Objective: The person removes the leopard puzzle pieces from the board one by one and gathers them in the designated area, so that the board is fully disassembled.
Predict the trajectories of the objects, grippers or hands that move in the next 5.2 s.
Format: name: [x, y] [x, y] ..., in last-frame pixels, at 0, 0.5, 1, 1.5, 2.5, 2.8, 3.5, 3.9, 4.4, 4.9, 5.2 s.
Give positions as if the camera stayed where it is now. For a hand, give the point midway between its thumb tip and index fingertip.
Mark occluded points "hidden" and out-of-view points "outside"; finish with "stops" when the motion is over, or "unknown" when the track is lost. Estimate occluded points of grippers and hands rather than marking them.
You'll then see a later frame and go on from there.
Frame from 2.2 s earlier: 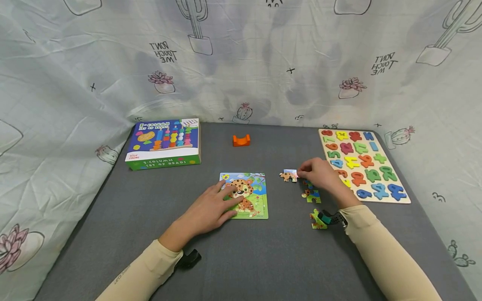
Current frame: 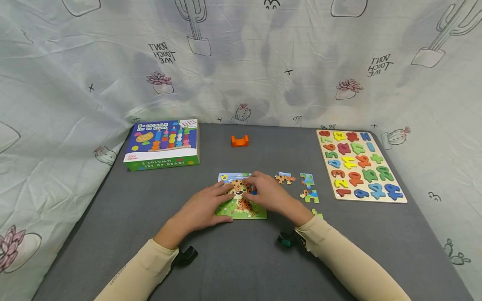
puzzle piece with leopard face: [240, 194] [240, 194] [236, 191] [236, 189] [246, 184] [267, 181] [288, 193] stops
right hand: [240, 190] [236, 192] [236, 190] [236, 188] [248, 181] [270, 177] [291, 188] [289, 189] stops

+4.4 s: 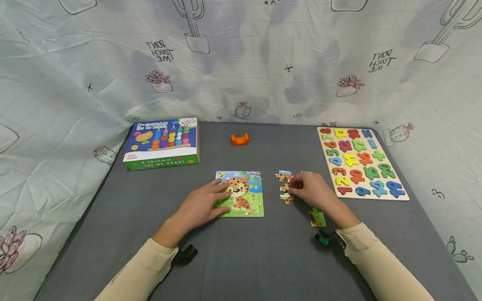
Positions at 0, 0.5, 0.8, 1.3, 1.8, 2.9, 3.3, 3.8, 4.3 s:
puzzle piece with leopard body and grass: [240, 207] [240, 207] [240, 207] [240, 207] [240, 207] [238, 205] [253, 203] [282, 207] [287, 216]
right hand: [287, 191] [288, 192] [286, 188] [254, 198] [239, 208] [239, 204] [255, 198] [285, 204] [291, 213]

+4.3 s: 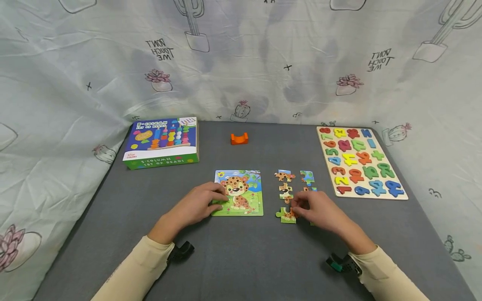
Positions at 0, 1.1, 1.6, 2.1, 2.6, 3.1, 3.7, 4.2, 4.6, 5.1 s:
right hand: [291, 211] [290, 212] [271, 190] [237, 182] [227, 189] [226, 185] [225, 185] [224, 177] stops

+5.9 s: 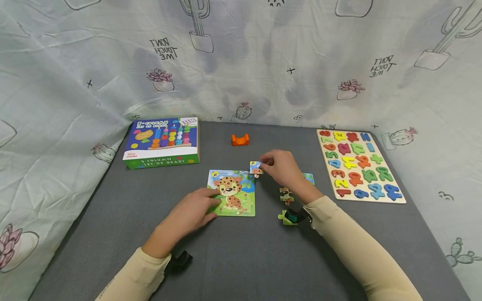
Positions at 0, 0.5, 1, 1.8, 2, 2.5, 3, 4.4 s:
puzzle piece with yellow logo and ear: [256, 168] [262, 176] stops
puzzle piece with leopard cheek and butterfly: [215, 188] [213, 187] [213, 190] [213, 190] [213, 190] [212, 191] [212, 190] [224, 181]
right hand: [257, 165] [262, 172] [264, 172] [219, 186] [215, 190] [215, 189] [214, 187] [225, 178]

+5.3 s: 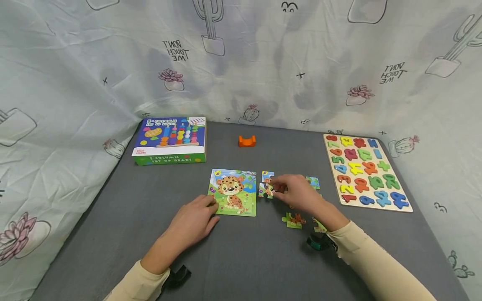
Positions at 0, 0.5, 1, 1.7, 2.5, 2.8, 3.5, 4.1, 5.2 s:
green grass corner puzzle piece: [221, 207] [221, 207] [221, 207] [221, 207] [221, 207] [216, 205] [217, 202] [250, 191] [270, 216]
left hand: [216, 215] [217, 216] [216, 215] [214, 215] [210, 212] [208, 208] stops
right hand: [269, 192] [271, 197] [271, 197] [254, 184] [218, 207] [218, 207] [217, 200] [254, 192] [273, 215]

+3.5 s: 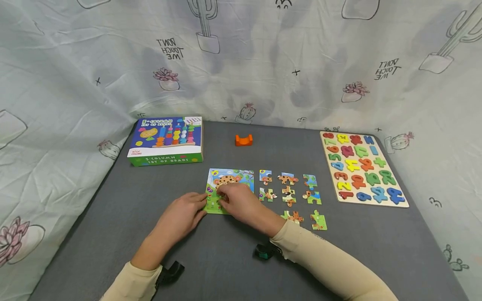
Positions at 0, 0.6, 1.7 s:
green grass corner puzzle piece: [214, 201] [247, 189] [268, 214]
right hand: [215, 200] [251, 191] [271, 214]

